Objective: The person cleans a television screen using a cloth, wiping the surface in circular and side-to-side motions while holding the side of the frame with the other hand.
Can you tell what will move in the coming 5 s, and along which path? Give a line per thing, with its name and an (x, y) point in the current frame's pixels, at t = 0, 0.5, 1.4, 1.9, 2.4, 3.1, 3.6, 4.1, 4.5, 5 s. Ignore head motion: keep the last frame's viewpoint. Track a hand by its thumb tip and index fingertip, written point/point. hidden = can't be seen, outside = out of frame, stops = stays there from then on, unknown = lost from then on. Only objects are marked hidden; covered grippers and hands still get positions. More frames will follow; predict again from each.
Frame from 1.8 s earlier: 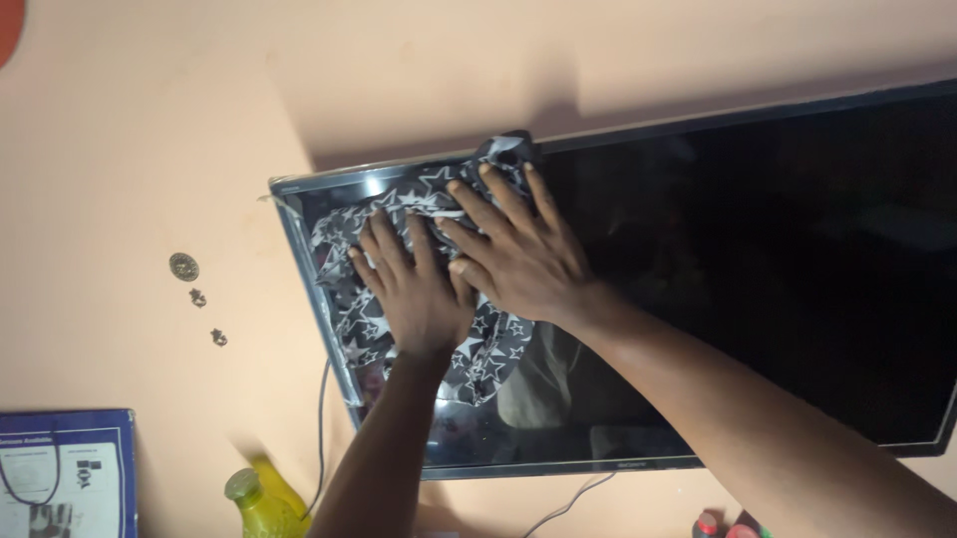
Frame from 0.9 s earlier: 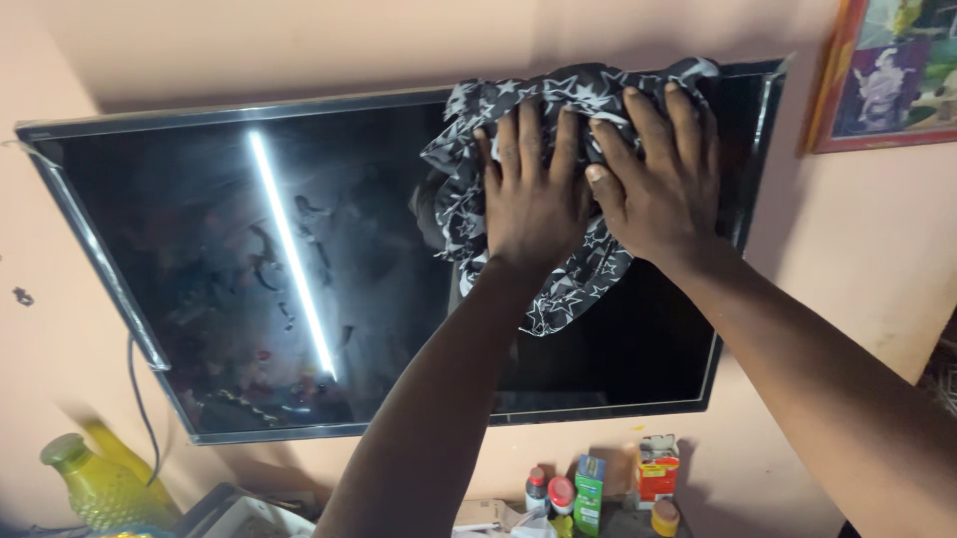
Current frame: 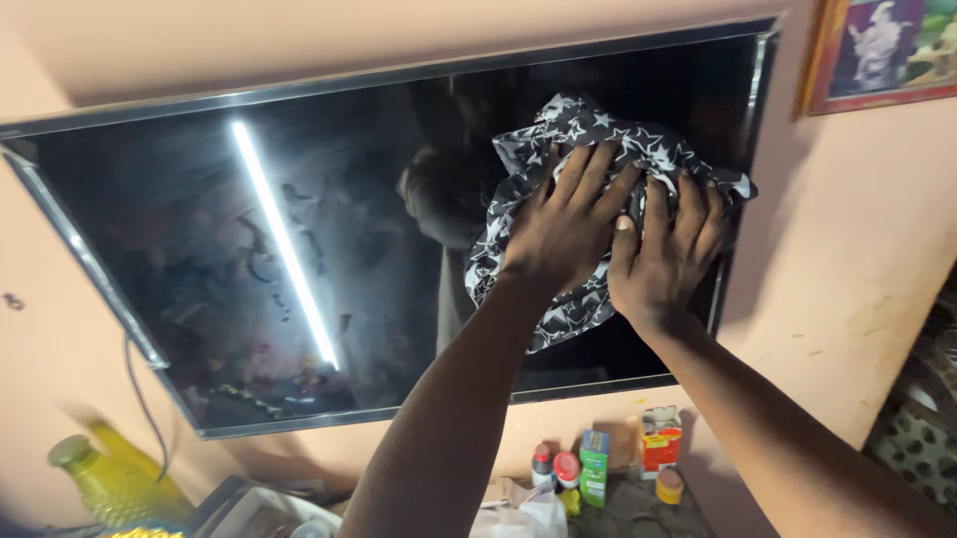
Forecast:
black cloth with white stars: (591, 217) (442, 233) (212, 302) (250, 383) (300, 435) (240, 191) (326, 356) (390, 442) (393, 368) (400, 211)
left hand: (619, 224)/(632, 161) (463, 235)/(460, 167) (216, 288)/(180, 246) (265, 380)/(235, 344) (279, 425)/(271, 390) (222, 137)/(176, 57) (329, 350)/(304, 301) (360, 435)/(369, 398) (374, 354)/(373, 321) (387, 174)/(372, 107)
right hand: (624, 220)/(653, 181) (465, 226)/(484, 185) (222, 289)/(196, 244) (268, 378)/(248, 343) (324, 425)/(296, 392) (277, 142)/(243, 98) (351, 350)/(329, 305) (409, 433)/(394, 392) (421, 354)/(400, 313) (429, 171)/(415, 118)

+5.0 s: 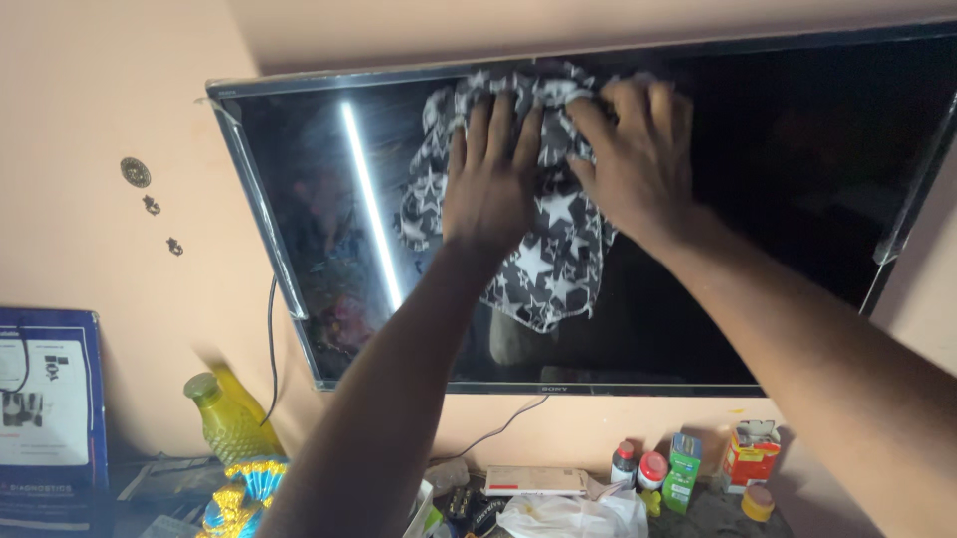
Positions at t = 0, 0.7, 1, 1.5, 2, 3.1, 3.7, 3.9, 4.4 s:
black cloth with white stars: (541, 194) (568, 385) (583, 408) (614, 338) (704, 198) (723, 331) (785, 429) (765, 467) (726, 515)
left hand: (533, 160)/(534, 99) (553, 371)/(563, 334) (565, 391)/(576, 363) (597, 311)/(615, 280) (710, 165)/(719, 103) (688, 301)/(697, 270) (846, 456)/(750, 304) (794, 446)/(751, 326) (706, 427)/(676, 411)
right hand: (571, 161)/(574, 112) (591, 376)/(591, 339) (599, 402)/(602, 362) (643, 319)/(647, 281) (747, 165)/(773, 116) (771, 293)/(798, 253) (737, 336)/(745, 289) (755, 357)/(727, 326) (740, 458)/(723, 414)

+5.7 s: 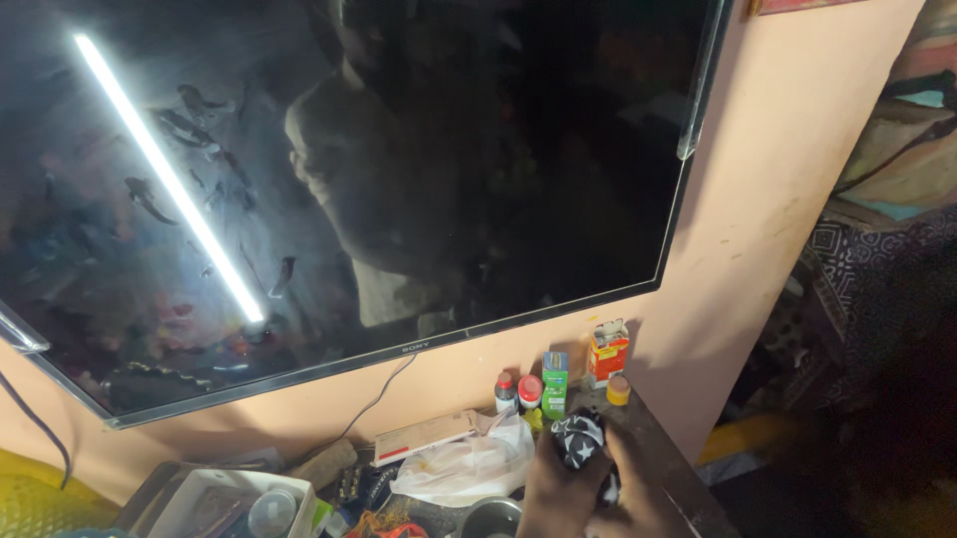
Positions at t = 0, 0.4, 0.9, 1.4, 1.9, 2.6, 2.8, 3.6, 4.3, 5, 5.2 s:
black cloth with white stars: (586, 453) (614, 458) (595, 500) (602, 476) (598, 473) (569, 459) (559, 457) (564, 510) (591, 509) outside outside
left hand: (608, 452)/(588, 431) (626, 484)/(562, 409) (577, 457)/(583, 474) (591, 481)/(577, 454) (600, 475)/(585, 455) (589, 452)/(575, 446) (564, 449)/(550, 449) (523, 460)/(518, 461) (478, 465)/(467, 456) outside/(451, 491) outside/(447, 492)
right hand: (593, 500)/(609, 421) (622, 482)/(606, 409) (599, 510)/(589, 449) (599, 491)/(595, 447) (591, 474)/(584, 428) (552, 465)/(541, 422) (542, 461)/(530, 419) (540, 502)/(526, 428) (555, 457)/(558, 417) (512, 516)/(492, 489) (502, 530)/(483, 514)

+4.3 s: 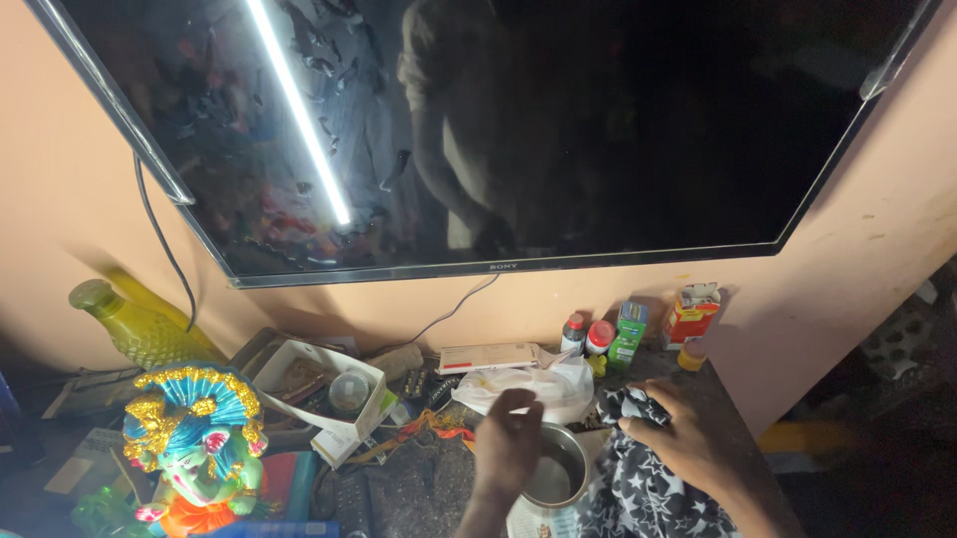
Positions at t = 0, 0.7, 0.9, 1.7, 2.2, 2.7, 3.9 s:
black cloth with white stars: (646, 478) (608, 497) (599, 504) (615, 484) (605, 470) (608, 475) (603, 481)
left hand: (539, 407)/(529, 397) (554, 527)/(504, 426) (551, 519)/(500, 426) (551, 511)/(507, 427) (553, 495)/(504, 415) (548, 430)/(552, 414) (549, 422)/(551, 417)
right hand: (619, 420)/(629, 383) (564, 463)/(548, 433) (551, 473)/(534, 453) (546, 465)/(535, 454) (579, 425)/(554, 387) (573, 404)/(571, 419) (561, 447)/(562, 388)

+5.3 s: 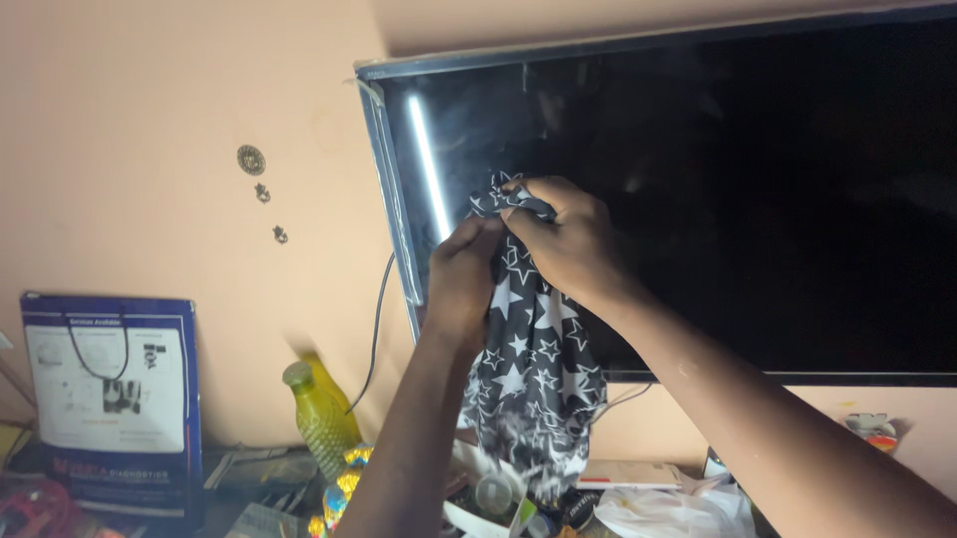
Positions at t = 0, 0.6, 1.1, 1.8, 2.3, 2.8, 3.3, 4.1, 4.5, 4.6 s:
black cloth with white stars: (531, 336) (496, 279) (482, 294) (454, 282) (516, 264) (461, 285) (560, 267) (871, 278) outside outside
left hand: (495, 231)/(509, 221) (380, 194)/(364, 178) (380, 193)/(376, 169) (380, 204)/(377, 171) (381, 205)/(380, 173) (384, 200)/(378, 171) (371, 209)/(369, 180) (365, 220)/(362, 187) (363, 236)/(360, 208) (362, 241)/(352, 211)
right hand: (506, 212)/(509, 187) (413, 149)/(435, 124) (414, 191)/(391, 169) (399, 158)/(382, 131) (495, 129)/(482, 94) (389, 177)/(377, 146) (518, 136)/(517, 107) (907, 108)/(916, 79) outside outside

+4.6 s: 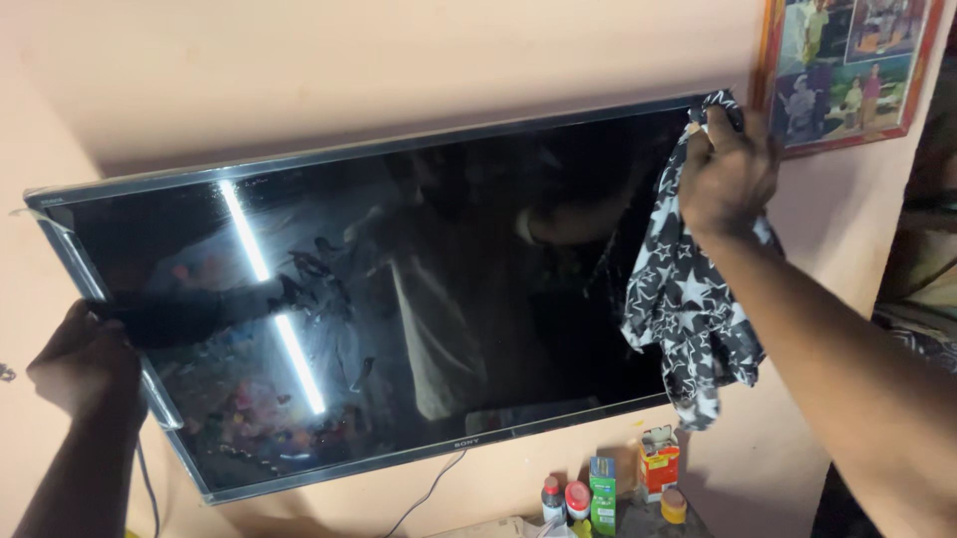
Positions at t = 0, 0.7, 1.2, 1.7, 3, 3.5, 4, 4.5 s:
black cloth with white stars: (694, 276) (451, 294) (300, 352) (312, 349) (442, 363) (582, 347) (651, 338) (562, 290)
left hand: (113, 335)/(93, 302) (109, 320)/(112, 289) (113, 320)/(108, 287) (107, 324)/(104, 291) (98, 334)/(92, 307) (107, 338)/(110, 319) (98, 341)/(104, 333) (105, 329)/(104, 302)
right hand: (707, 138)/(708, 114) (315, 229)/(300, 206) (161, 324)/(132, 298) (274, 214)/(251, 180) (409, 240)/(415, 209) (606, 212)/(626, 183) (703, 206)/(719, 174) (452, 190)/(470, 159)

